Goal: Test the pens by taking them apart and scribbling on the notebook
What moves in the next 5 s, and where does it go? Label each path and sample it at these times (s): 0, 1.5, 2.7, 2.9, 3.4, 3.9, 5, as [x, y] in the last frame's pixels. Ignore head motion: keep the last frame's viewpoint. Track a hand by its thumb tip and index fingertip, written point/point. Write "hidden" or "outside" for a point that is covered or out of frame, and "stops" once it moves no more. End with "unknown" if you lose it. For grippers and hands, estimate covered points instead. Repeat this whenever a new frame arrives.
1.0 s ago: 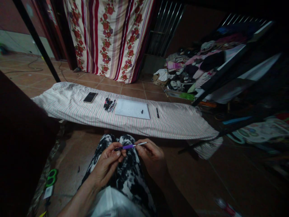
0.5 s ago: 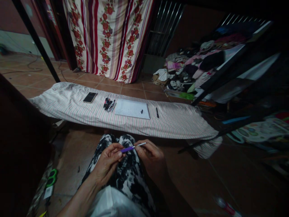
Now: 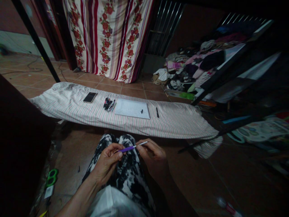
purple-grip pen with white refill: [128, 149] [127, 155] [127, 155] [129, 155] [128, 157] [128, 153] [129, 143]
left hand: [124, 153]/[122, 150] [128, 159]/[131, 156] [127, 158]/[132, 157] [129, 159]/[132, 159] [130, 161]/[132, 157] [131, 156]/[132, 151] [129, 147]/[131, 142]
right hand: [139, 145]/[136, 147] [133, 150]/[130, 153] [132, 151]/[129, 152] [133, 153]/[130, 154] [133, 155]/[130, 155] [132, 151]/[128, 151] [131, 145]/[128, 138]

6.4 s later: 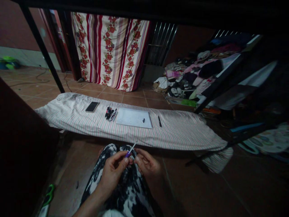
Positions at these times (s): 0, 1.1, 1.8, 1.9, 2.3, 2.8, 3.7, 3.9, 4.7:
purple-grip pen with white refill: [128, 155] [132, 159] [131, 159] [131, 160] [131, 159] [131, 159] [129, 156] [131, 158] [127, 156]
left hand: [130, 159]/[131, 154] [134, 163]/[136, 159] [133, 163]/[135, 158] [133, 164]/[135, 159] [133, 164]/[135, 158] [134, 163]/[136, 157] [133, 161]/[134, 155] [133, 161]/[134, 156] [129, 159]/[131, 154]
right hand: [136, 156]/[134, 150] [135, 156]/[131, 154] [135, 157]/[130, 155] [135, 158]/[130, 155] [135, 156]/[131, 153] [135, 155]/[130, 155] [133, 154]/[130, 150] [133, 153]/[130, 150] [130, 151]/[126, 147]

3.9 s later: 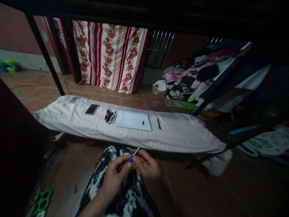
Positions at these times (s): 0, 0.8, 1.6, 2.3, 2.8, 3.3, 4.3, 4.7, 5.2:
purple-grip pen with white refill: [131, 160] [127, 157] [127, 157] [129, 157] [130, 158] [133, 159] [131, 157] [131, 153] [130, 147]
left hand: [133, 162]/[134, 157] [129, 160]/[130, 155] [129, 160]/[131, 155] [132, 161]/[133, 154] [133, 163]/[133, 158] [135, 164]/[135, 159] [134, 161]/[133, 156] [133, 156]/[132, 153] [131, 148]/[131, 147]
right hand: [133, 155]/[130, 152] [129, 153]/[126, 148] [130, 152]/[127, 148] [132, 152]/[131, 151] [134, 153]/[132, 153] [136, 155]/[134, 155] [135, 155]/[133, 149] [142, 144]/[139, 144] [144, 134]/[144, 134]

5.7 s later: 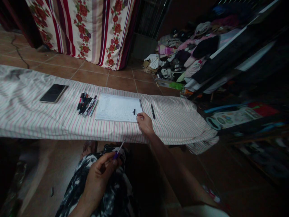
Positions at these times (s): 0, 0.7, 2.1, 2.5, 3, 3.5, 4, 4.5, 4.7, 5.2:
purple-grip pen with white refill: [116, 156] [121, 156] outside outside outside outside outside outside outside outside
black pen upper barrel with clip: [135, 112] [134, 111] [167, 203] outside outside outside [164, 213] outside outside outside
left hand: [118, 159]/[119, 155] [122, 161]/[122, 158] outside/[115, 212] outside/[109, 216] outside/[112, 211] outside outside outside outside outside

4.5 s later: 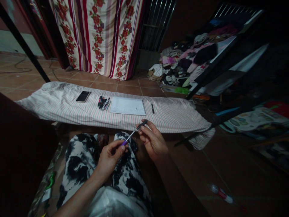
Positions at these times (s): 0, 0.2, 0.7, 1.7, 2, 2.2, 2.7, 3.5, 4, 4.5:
black pen upper barrel with clip: [142, 125] [141, 125] [140, 125] [138, 126] [137, 127] [137, 128] [134, 130] [131, 133] stops
right hand: [141, 127]/[143, 122] [140, 127]/[142, 122] [138, 128]/[141, 122] [135, 129]/[137, 125] [135, 129]/[136, 125] [135, 131]/[135, 126] [132, 133]/[132, 128] [128, 136]/[129, 132] [128, 137]/[129, 133] [127, 138]/[127, 134]

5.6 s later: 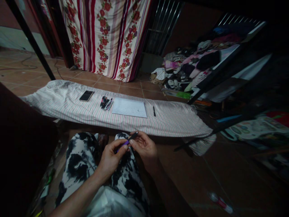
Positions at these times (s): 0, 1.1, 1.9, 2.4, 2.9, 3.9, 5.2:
purple-grip pen with white refill: [126, 143] [126, 146] [126, 148] [122, 150] [119, 152] stops
black pen upper barrel with clip: [133, 136] [136, 139] [136, 141] [135, 143] [132, 142] [132, 143] [133, 144]
right hand: [130, 140]/[131, 135] [129, 141]/[133, 138] [129, 142]/[133, 143] [127, 143]/[131, 144] [134, 142]/[131, 137] [132, 144]/[132, 141] [133, 146]/[130, 142]

